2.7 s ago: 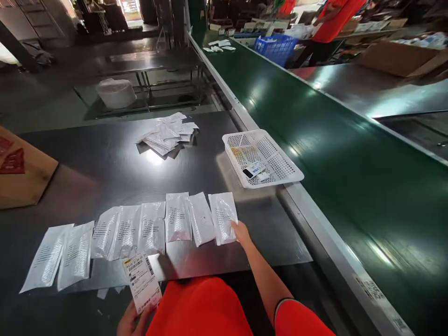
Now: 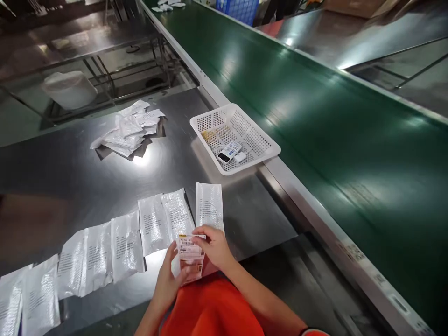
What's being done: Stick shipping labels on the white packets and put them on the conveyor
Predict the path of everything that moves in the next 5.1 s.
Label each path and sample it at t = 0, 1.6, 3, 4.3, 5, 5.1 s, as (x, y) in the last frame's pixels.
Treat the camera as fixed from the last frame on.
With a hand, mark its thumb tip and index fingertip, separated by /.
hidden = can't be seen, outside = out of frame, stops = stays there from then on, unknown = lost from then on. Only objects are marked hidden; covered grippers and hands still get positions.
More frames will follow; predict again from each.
stack of shipping labels: (190, 257) (185, 252) hidden (155, 266) (118, 286) (114, 294)
left hand: (188, 261)/(182, 244) (185, 274)/(190, 268) unknown
right hand: (191, 236)/(190, 236) (193, 213)/(186, 209) (171, 216)/(169, 204) (149, 206)/(151, 207) (147, 238)/(146, 231) (124, 258)/(126, 253)

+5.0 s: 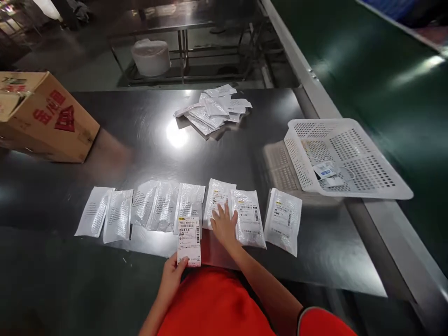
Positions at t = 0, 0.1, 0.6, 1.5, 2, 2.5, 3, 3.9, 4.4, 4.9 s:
stack of shipping labels: (189, 242) (184, 246) (174, 248) (160, 244) (133, 255) (151, 232) (145, 249) (110, 244) (125, 234) (119, 248)
white packet: (164, 206) (164, 206) (164, 206) (164, 206) (164, 206) (164, 206) (168, 203) (176, 209) stops
left hand: (187, 255)/(191, 250) (180, 261)/(186, 256) (173, 240)/(175, 244) (155, 258)/(162, 256) (125, 265)/(137, 262) (143, 228)/(151, 234) (136, 261)/(144, 263) (105, 252)/(115, 240) (121, 232)/(129, 238) (109, 260)/(117, 262)
right hand: (212, 214)/(209, 209) (199, 222)/(195, 218) (177, 233)/(177, 236) (187, 207)/(191, 197) (142, 229)/(145, 225) (158, 207)/(158, 210) (159, 202)/(164, 192) (111, 232)/(113, 230) (144, 190)/(144, 193) (135, 199)/(141, 188)

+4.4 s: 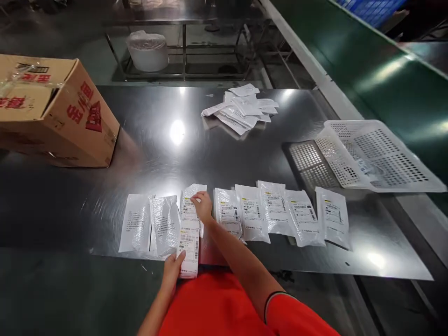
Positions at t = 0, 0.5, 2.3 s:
stack of shipping labels: (188, 250) (184, 267) (159, 279)
white packet: (194, 199) (193, 208) (204, 215)
left hand: (186, 249)/(190, 254) (182, 284)/(184, 283) (159, 296)/(167, 301)
right hand: (192, 198)/(192, 201) (180, 207)/(183, 195) (155, 229)/(154, 214)

